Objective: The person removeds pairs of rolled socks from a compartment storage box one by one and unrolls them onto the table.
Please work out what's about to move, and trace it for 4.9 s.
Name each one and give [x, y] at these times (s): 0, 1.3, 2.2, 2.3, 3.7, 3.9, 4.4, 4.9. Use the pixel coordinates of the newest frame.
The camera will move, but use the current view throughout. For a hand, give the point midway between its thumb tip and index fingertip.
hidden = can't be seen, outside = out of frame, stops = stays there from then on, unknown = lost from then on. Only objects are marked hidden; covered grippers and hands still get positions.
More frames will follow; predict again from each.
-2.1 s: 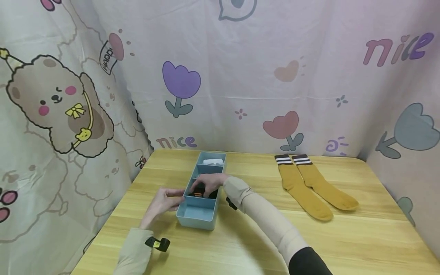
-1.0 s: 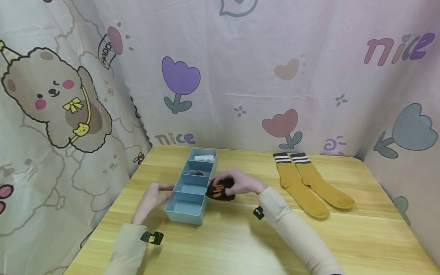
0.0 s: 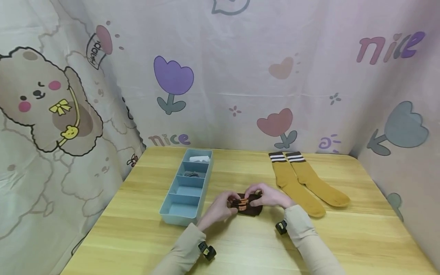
left hand: [234, 208] [238, 218] [237, 222] [237, 223] [236, 226] stops
right hand: [244, 205] [245, 206] [243, 194] [244, 192] [244, 189] [243, 187] [243, 179] [241, 172]

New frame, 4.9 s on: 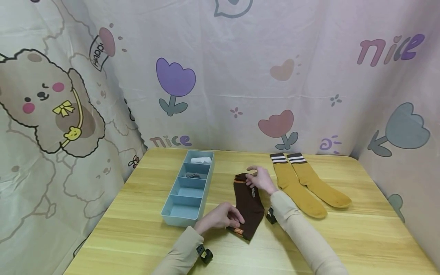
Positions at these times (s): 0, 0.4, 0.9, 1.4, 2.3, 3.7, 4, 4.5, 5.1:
brown sock with orange trim: [249, 205] [249, 205] [245, 205] [243, 204] [242, 202] [240, 191] [238, 189] [238, 186] [236, 182]
left hand: [237, 228] [237, 228] [228, 225] [228, 213] [219, 197] [224, 176] [223, 173] [223, 170] [221, 167]
right hand: [242, 174] [238, 178] [237, 182] [248, 187] [260, 206] [249, 205] [247, 202] [246, 199] [240, 196]

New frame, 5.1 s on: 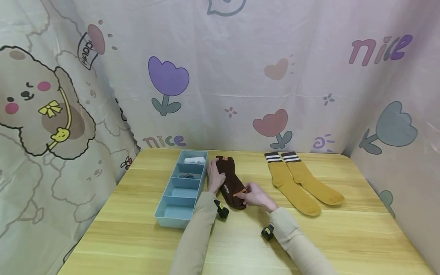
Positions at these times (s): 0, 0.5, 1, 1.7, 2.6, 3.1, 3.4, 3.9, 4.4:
brown sock with orange trim: [231, 182] [229, 177] [234, 175] [252, 176] [251, 174] [250, 169] [250, 169] [249, 168] [247, 166]
brown sock with orange trim: hidden hidden [232, 199] [232, 199] [222, 173] [222, 168] [223, 167] [222, 168] [226, 173]
left hand: [216, 167] [214, 162] [221, 159] [237, 163] [237, 171] [236, 167] [236, 165] [234, 164] [215, 168]
right hand: [235, 196] [234, 193] [241, 189] [257, 188] [247, 190] [244, 188] [243, 187] [243, 184] [240, 179]

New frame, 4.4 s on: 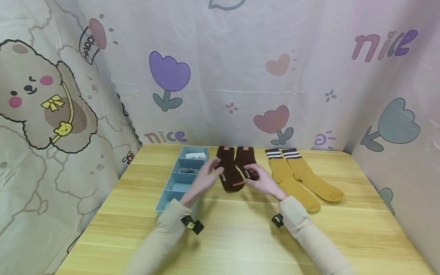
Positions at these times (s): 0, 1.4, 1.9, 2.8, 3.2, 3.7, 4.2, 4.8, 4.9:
blue compartment storage box: [183, 183] [185, 191] [187, 195] [187, 195] [186, 195] stops
gray ankle sock: [188, 170] [188, 170] [188, 170] [188, 181] [187, 178] [193, 165] [226, 202] [245, 218] [245, 219]
left hand: [216, 164] [164, 187] [166, 192] [165, 191] [164, 190] [161, 189] [176, 188] [227, 216] [228, 218]
right hand: [240, 175] [201, 171] [183, 180] [182, 184] [181, 181] [188, 168] [217, 203] [237, 217] [238, 218]

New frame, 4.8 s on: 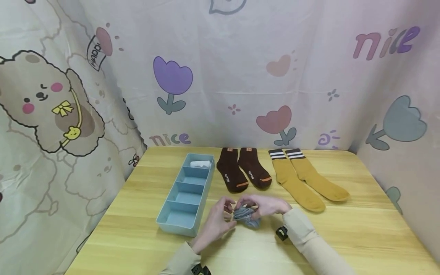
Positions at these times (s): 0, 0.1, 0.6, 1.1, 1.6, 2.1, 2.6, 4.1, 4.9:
gray ankle sock: [246, 216] [246, 216] [248, 218] [249, 218] [249, 225] [251, 227] stops
left hand: [231, 217] [232, 218] [235, 220] [236, 223] [234, 227] [240, 232] [245, 240] [244, 249] [242, 250]
right hand: [241, 217] [242, 218] [242, 218] [245, 217] [246, 219] [246, 221] [246, 220] [244, 214] [251, 207]

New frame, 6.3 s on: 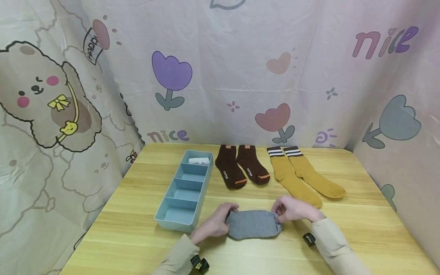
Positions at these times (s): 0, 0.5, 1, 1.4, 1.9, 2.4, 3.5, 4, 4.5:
gray ankle sock: [254, 224] [255, 230] [257, 234] [263, 228] [279, 219] [287, 218] [286, 213] [312, 222] [317, 222]
gray ankle sock: hidden hidden hidden [263, 241] [263, 241] [263, 241] [282, 246] [315, 253] [323, 254]
left hand: [227, 220] [229, 211] [232, 212] [236, 206] [252, 203] [259, 204] [269, 228] [297, 243] [306, 243]
right hand: [272, 222] [276, 243] [281, 251] [290, 248] [305, 237] [311, 233] [294, 242] [328, 242] unknown

